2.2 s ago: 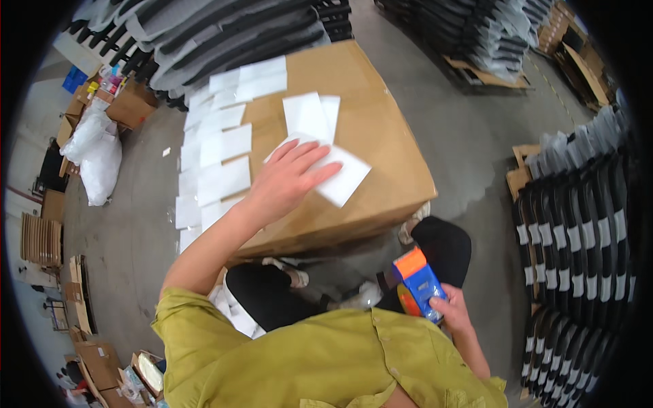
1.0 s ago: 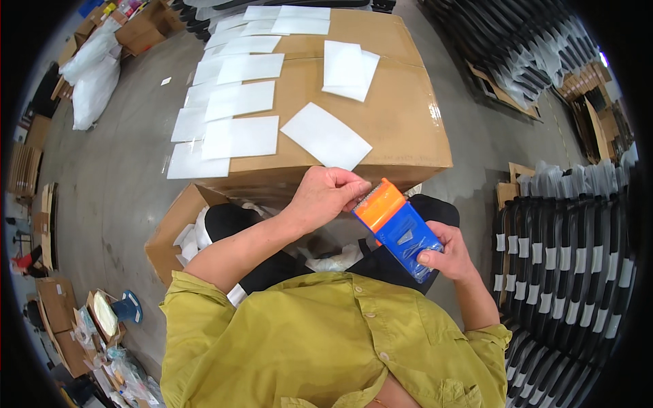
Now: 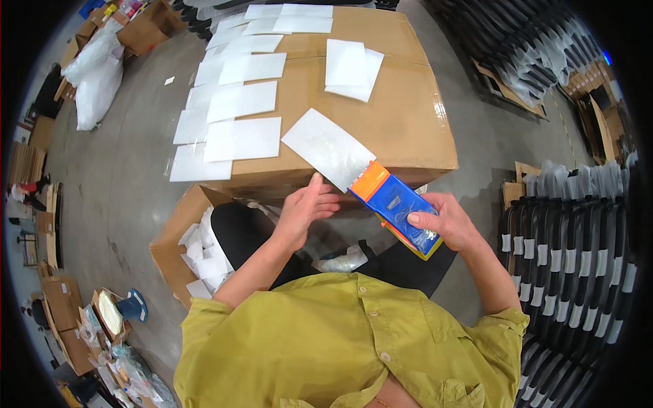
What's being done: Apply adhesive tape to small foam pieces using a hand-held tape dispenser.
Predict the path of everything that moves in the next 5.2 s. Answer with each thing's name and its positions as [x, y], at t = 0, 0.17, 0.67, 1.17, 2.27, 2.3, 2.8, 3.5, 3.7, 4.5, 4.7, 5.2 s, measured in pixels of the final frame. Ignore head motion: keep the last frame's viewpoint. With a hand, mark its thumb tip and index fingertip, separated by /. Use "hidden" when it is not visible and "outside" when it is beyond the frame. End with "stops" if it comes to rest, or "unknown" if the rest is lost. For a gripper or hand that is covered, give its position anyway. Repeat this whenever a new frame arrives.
blue and orange tape dispenser: [396, 207] [393, 220] [405, 247] [411, 247] [402, 243] [402, 244] [414, 247] [411, 262] [409, 257] [404, 207] [392, 197] [394, 214]
white foam sheet: [328, 149] [333, 156] [325, 138] [406, 149] [297, 44] stops
white foam sheet: [345, 63] [345, 63] [345, 63] [345, 63] [345, 63] [347, 65] [357, 70] [343, 139] stops
left hand: [319, 177]/[332, 189] [343, 167]/[354, 173] [338, 151]/[347, 154] [350, 136]/[361, 111] [357, 90]/[343, 63] [364, 102]/[353, 71] [346, 108]/[366, 80] [404, 223]/[401, 227] [396, 217]/[394, 225] [343, 109]/[335, 107] [335, 115]/[330, 109] [328, 175]/[345, 191]
right hand: [409, 219]/[403, 216] [406, 233]/[402, 229] [418, 271]/[416, 263] [428, 244]/[419, 247] [412, 252]/[405, 255] [412, 252]/[404, 255] [424, 265]/[416, 261] [419, 295]/[420, 267] [416, 294]/[419, 265] [421, 235]/[416, 223] [404, 215]/[400, 210] [408, 225]/[399, 221]

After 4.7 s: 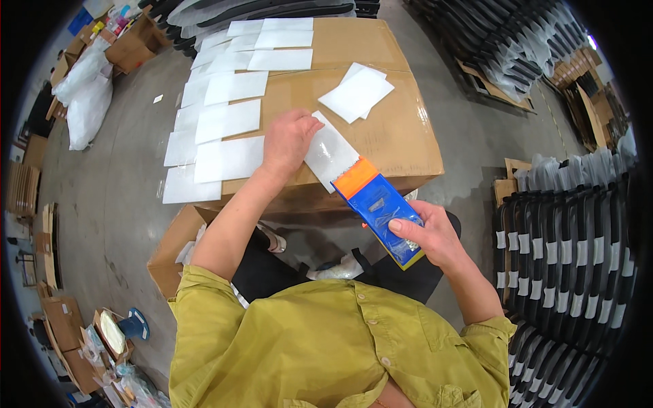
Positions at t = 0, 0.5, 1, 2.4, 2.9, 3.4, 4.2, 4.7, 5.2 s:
blue and orange tape dispenser: [380, 208] [382, 224] [392, 255] [396, 253] [399, 259] [407, 254] [391, 266] [407, 256] [383, 212]
white foam sheet: [326, 150] [326, 150] [309, 144] [270, 84] stops
white foam sheet: [356, 95] [356, 95] [356, 95] [356, 95] [352, 94] [335, 148] [339, 153] stops
left hand: [320, 129]/[315, 124] [316, 190]/[334, 203] [328, 160]/[336, 163] [312, 103]/[298, 80] [341, 108]/[351, 93] [293, 145]/[306, 138] [372, 223]/[369, 230] [346, 157]/[341, 162] [312, 119]/[304, 110]
right hand: [392, 225]/[389, 219] [396, 234]/[388, 230] [406, 279]/[403, 268] [409, 257]/[400, 262] [410, 266]/[403, 267] [423, 268]/[413, 263] [402, 299]/[404, 276] [421, 284]/[417, 268] [393, 221]/[387, 221]

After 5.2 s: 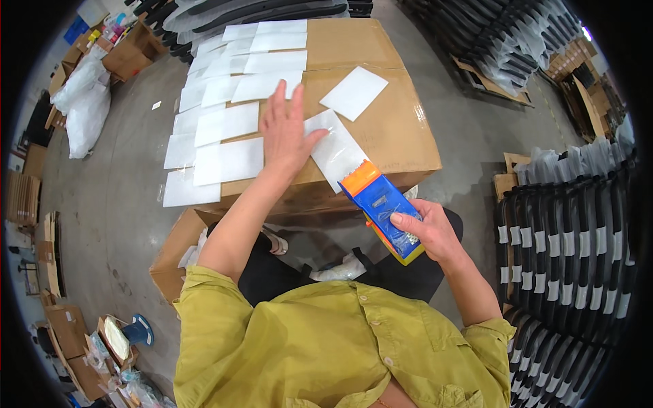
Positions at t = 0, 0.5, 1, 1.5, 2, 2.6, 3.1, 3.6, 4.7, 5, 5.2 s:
blue and orange tape dispenser: [383, 209] [383, 233] [395, 253] [385, 261] [404, 248] [398, 244] [402, 246] [418, 251] [373, 224] [384, 235] [385, 247]
white foam sheet: [335, 149] [334, 164] [345, 157] [420, 266] [279, 117] [271, 118] [261, 119] stops
white foam sheet: [354, 93] [354, 93] [354, 93] [354, 93] [354, 93] [354, 93] [362, 89] [370, 137] [370, 137] [370, 137] [358, 162]
left hand: [310, 118]/[302, 110] [346, 178]/[353, 183] [358, 181]/[362, 178] [383, 249]/[399, 239] [255, 138]/[258, 107] [278, 135]/[253, 110] [368, 133]/[361, 113] [403, 184]/[389, 166] [352, 100]/[347, 90] [316, 170]/[328, 190] [356, 172]/[363, 185]
right hand: [393, 217]/[388, 218] [397, 247]/[395, 244] [410, 266]/[405, 262] [418, 241]/[401, 240] [414, 246]/[408, 250] [407, 243]/[403, 249] [410, 250]/[405, 253] [430, 273]/[424, 261] [380, 231]/[372, 233] [395, 249]/[389, 248] [394, 262]/[392, 258]

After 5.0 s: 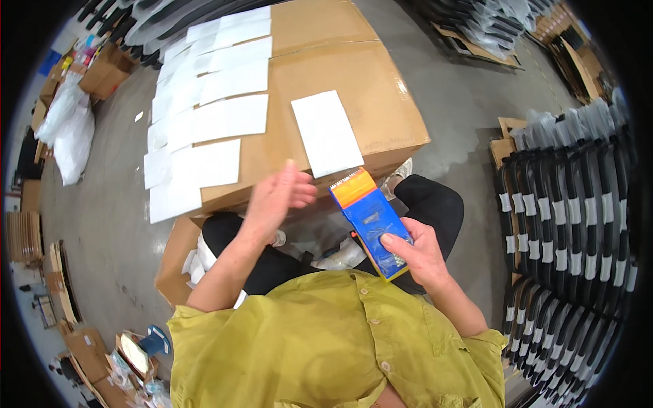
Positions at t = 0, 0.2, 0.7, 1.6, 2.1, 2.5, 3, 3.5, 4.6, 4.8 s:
blue and orange tape dispenser: [371, 221] [374, 233] [388, 245] [384, 239] [378, 241] [370, 240] [371, 238] [359, 238] [337, 231] [331, 232]
white foam sheet: [326, 133] [329, 149] [314, 109] [235, 164] [246, 157] [250, 155] [254, 154] [247, 157] stops
left hand: [289, 162]/[307, 180] [334, 158]/[345, 170] [331, 137]/[340, 136] [219, 180]/[218, 153] [258, 175]/[238, 152] [263, 172]/[248, 154] [245, 172]/[241, 160] [205, 265]/[196, 259] [248, 308]/[239, 297] [248, 310]/[240, 304]
right hand: [383, 235]/[379, 234] [385, 249]/[384, 244] [402, 264]/[398, 251] [394, 236]/[388, 239] [384, 239]/[381, 242] [377, 239]/[376, 243] [378, 237]/[376, 240] [364, 236]/[366, 240] [339, 231]/[347, 234] [333, 233]/[342, 235]

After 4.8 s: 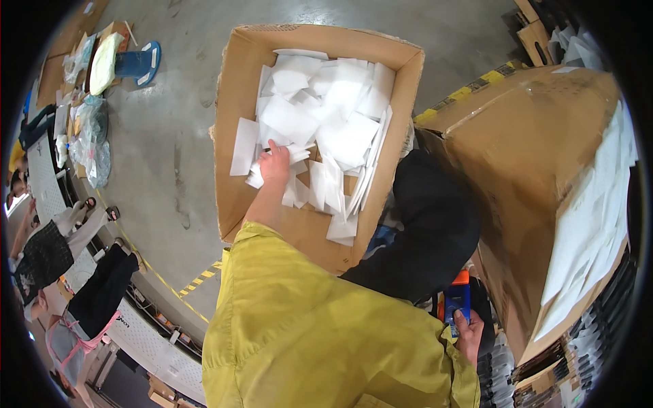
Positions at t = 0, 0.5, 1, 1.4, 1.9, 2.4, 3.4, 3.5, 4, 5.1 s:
blue and orange tape dispenser: [456, 302] [456, 321] [515, 396] [492, 387] [484, 388] [476, 389] [473, 375] [478, 370] [490, 366] [468, 374]
stack of white foam sheets: [283, 158] [287, 218] [425, 401] [426, 390] outside [441, 388] [568, 346] [568, 346] [568, 346] [572, 303]
left hand: [280, 164]/[280, 147] [276, 222]/[284, 188] outside/[462, 367] [433, 406]/[454, 362] outside/[444, 392] [444, 394]/[462, 366] [389, 268]/[397, 251] [382, 262]/[386, 250] [389, 279]/[398, 267] [548, 311]/[565, 300]
right hand: [459, 311]/[456, 314] [451, 334]/[454, 327] [487, 399]/[499, 400] [469, 386]/[480, 396] [470, 389]/[473, 389] [457, 387]/[469, 398] [463, 377]/[465, 377] [464, 374]/[469, 376] [478, 371]/[482, 370] [459, 378]/[464, 373]

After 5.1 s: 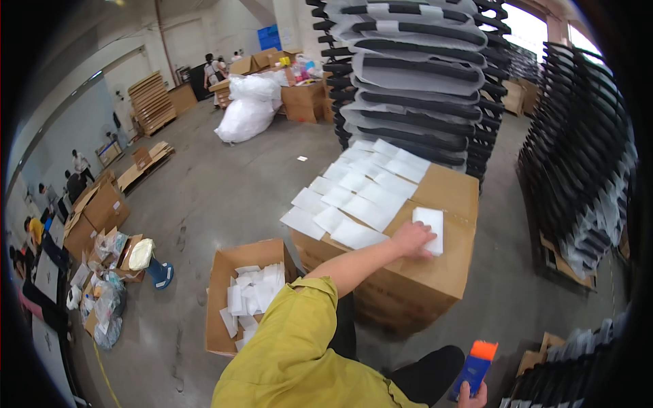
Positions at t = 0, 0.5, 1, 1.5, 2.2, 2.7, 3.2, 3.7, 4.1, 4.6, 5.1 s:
blue and orange tape dispenser: [474, 369] [450, 355] [449, 349] [441, 350] [433, 339] [434, 330] [449, 325] [442, 295] [442, 302] [427, 317] [428, 335]
stack of white foam sheets: [428, 231] [425, 226] [418, 244] [431, 247] stops
white foam sheet: hidden hidden hidden [432, 247] [432, 247] [432, 247] [432, 247] [432, 247] [432, 247] [416, 271] [420, 240]
left hand: [430, 258]/[430, 239] [429, 249]/[429, 232] [432, 223]/[421, 216] [448, 301]/[450, 302] [431, 295]/[428, 305] [428, 290]/[425, 292] [437, 241]/[433, 241] [426, 233]/[422, 222] [405, 239]/[403, 241] [421, 263]/[424, 287] [425, 246]/[428, 250]
right hand: [468, 379]/[474, 375] [441, 373]/[449, 369] [442, 364]/[448, 362] [429, 374]/[446, 361] [426, 365]/[439, 351] [431, 353]/[438, 344] [450, 342]/[451, 338] [449, 299]/[444, 305] [449, 307]/[442, 309] [437, 326]/[432, 324] [423, 357]/[429, 351]

